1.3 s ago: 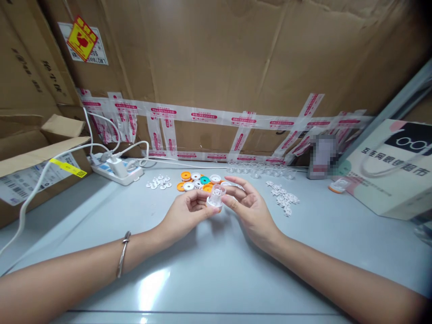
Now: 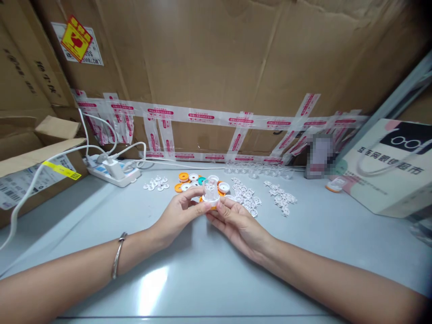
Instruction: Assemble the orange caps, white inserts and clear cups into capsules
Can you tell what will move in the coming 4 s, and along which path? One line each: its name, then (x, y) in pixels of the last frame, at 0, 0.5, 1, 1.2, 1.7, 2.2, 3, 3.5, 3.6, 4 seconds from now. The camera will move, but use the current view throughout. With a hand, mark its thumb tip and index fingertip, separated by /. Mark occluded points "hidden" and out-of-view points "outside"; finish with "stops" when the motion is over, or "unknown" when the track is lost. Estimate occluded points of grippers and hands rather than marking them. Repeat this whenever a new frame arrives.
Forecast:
clear capsule with orange cap: (211, 195) (211, 199) (211, 203) (211, 202) (210, 200) (208, 200) (206, 198) (206, 198) (206, 198) (212, 215)
left hand: (211, 203)/(212, 196) (210, 205)/(216, 198) (212, 211)/(220, 204) (212, 211)/(220, 205) (213, 211)/(214, 202) (213, 210)/(210, 202) (211, 204)/(212, 198) (212, 205)/(211, 201) (213, 207)/(209, 202) (215, 223)/(208, 213)
right hand: (216, 203)/(211, 199) (217, 201)/(207, 203) (216, 210)/(206, 206) (217, 210)/(207, 206) (218, 203)/(208, 204) (216, 206)/(210, 201) (216, 201)/(208, 201) (215, 202)/(207, 201) (215, 201)/(206, 202) (211, 212)/(205, 214)

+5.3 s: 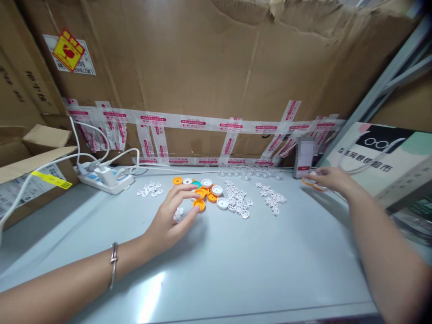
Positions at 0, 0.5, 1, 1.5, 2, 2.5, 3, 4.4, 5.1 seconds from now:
left hand: (195, 207)/(201, 199) (149, 176)/(150, 176) (154, 193)/(156, 194) (193, 211)/(195, 218) (207, 215)/(210, 214) (148, 199)/(151, 203) (179, 196)/(182, 193) (196, 195)/(199, 201) (146, 206)/(147, 207)
right hand: (304, 176)/(317, 177) (305, 181)/(309, 178) (304, 175)/(320, 166) (271, 160)/(272, 149) (212, 228)/(209, 222) (217, 221)/(213, 220) (220, 221)/(214, 213) (222, 224)/(215, 214) (219, 226)/(214, 218)

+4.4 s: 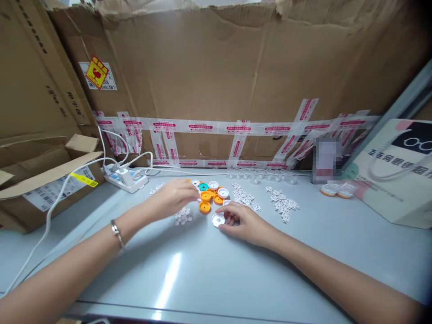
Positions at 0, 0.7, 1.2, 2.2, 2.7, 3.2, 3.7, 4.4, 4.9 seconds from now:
small white plastic clip: hidden hidden (159, 194) (215, 221) (211, 219) (212, 218) (212, 217) (212, 218) hidden
left hand: (196, 198)/(199, 203) (154, 205)/(156, 206) (157, 202)/(158, 204) (212, 219)/(212, 223) (204, 223)/(210, 224) (203, 223)/(215, 222) (203, 224)/(214, 224) (203, 225)/(213, 225) (186, 195)/(193, 196)
right hand: (221, 227)/(216, 217) (218, 228)/(215, 220) (216, 227)/(211, 219) (213, 228)/(210, 221) (215, 227)/(209, 218) (215, 225)/(212, 219) (215, 225)/(210, 220) (213, 226)/(210, 226) (214, 226)/(210, 226)

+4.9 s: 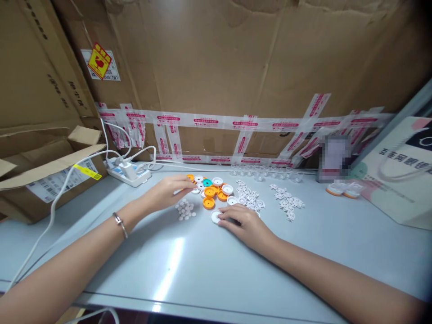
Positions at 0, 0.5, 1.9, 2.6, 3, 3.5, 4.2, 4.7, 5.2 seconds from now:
small white plastic button: hidden (188, 207) (213, 213) (214, 215) hidden hidden hidden hidden hidden
small white plastic button: hidden hidden hidden hidden hidden (189, 205) (218, 215) hidden hidden
left hand: (192, 190)/(199, 191) (189, 210)/(192, 210) (210, 212)/(214, 214) (208, 221)/(215, 224) (185, 197)/(188, 199) (189, 205)/(190, 207) (222, 222)/(221, 221) (203, 224)/(214, 223) (204, 222)/(212, 223)
right hand: (220, 222)/(216, 222) (220, 224)/(218, 219) (220, 222)/(216, 216) (218, 222)/(215, 213) (219, 224)/(217, 214) (219, 223)/(217, 213) (232, 226)/(217, 220) (227, 215)/(222, 215) (225, 219)/(220, 219)

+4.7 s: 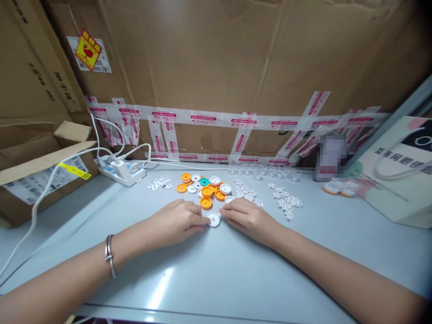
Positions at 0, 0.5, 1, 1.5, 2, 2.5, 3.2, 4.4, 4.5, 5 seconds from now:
orange cap: (207, 192) (207, 192) (207, 192) (207, 192) (207, 192) (212, 191) (210, 210) (211, 215) (211, 215) (215, 220)
left hand: (201, 227)/(211, 225) (202, 224)/(210, 225) (202, 223)/(210, 225) (202, 223)/(210, 224) (201, 198)/(207, 196) (207, 195)/(207, 196) (212, 209)/(203, 210) (214, 213)/(215, 218) (215, 215)/(216, 219) (220, 227)/(218, 227)
right hand: (226, 216)/(220, 216) (224, 221)/(218, 220) (224, 223)/(217, 221) (223, 224)/(218, 223) (240, 196)/(231, 195) (233, 202)/(228, 204) (215, 231)/(220, 212) stops

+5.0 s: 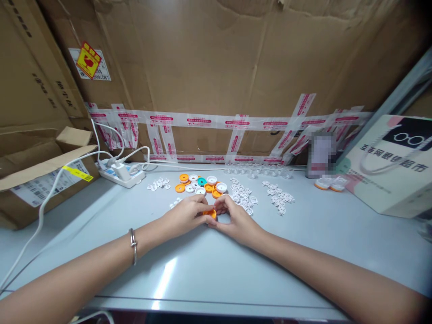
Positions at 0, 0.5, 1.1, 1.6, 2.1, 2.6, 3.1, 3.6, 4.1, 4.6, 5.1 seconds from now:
white round insert: (211, 221) (210, 221) (210, 220) (210, 219) (217, 203) (216, 204) (213, 207) (214, 206) (213, 206) (210, 210) (209, 213)
orange cap: (210, 214) (210, 215) (210, 215) (210, 214) (211, 202) (211, 203) (209, 207) (208, 205) (208, 205) (213, 204) (211, 207)
left hand: (215, 220)/(213, 221) (213, 221)/(211, 220) (211, 222)/(211, 220) (211, 225)/(216, 216) (211, 210)/(217, 192) (212, 213)/(214, 196) (208, 216)/(213, 203) (211, 214)/(210, 203) (209, 213)/(214, 200) (212, 214)/(217, 195) (211, 216)/(214, 202)
right hand: (209, 223)/(215, 209) (214, 225)/(216, 208) (213, 224)/(219, 206) (212, 224)/(217, 207) (221, 201)/(213, 200) (219, 201)/(212, 201) (217, 204)/(209, 204) (218, 204)/(211, 205) (218, 204)/(209, 205) (217, 200)/(208, 204) (216, 201)/(207, 205)

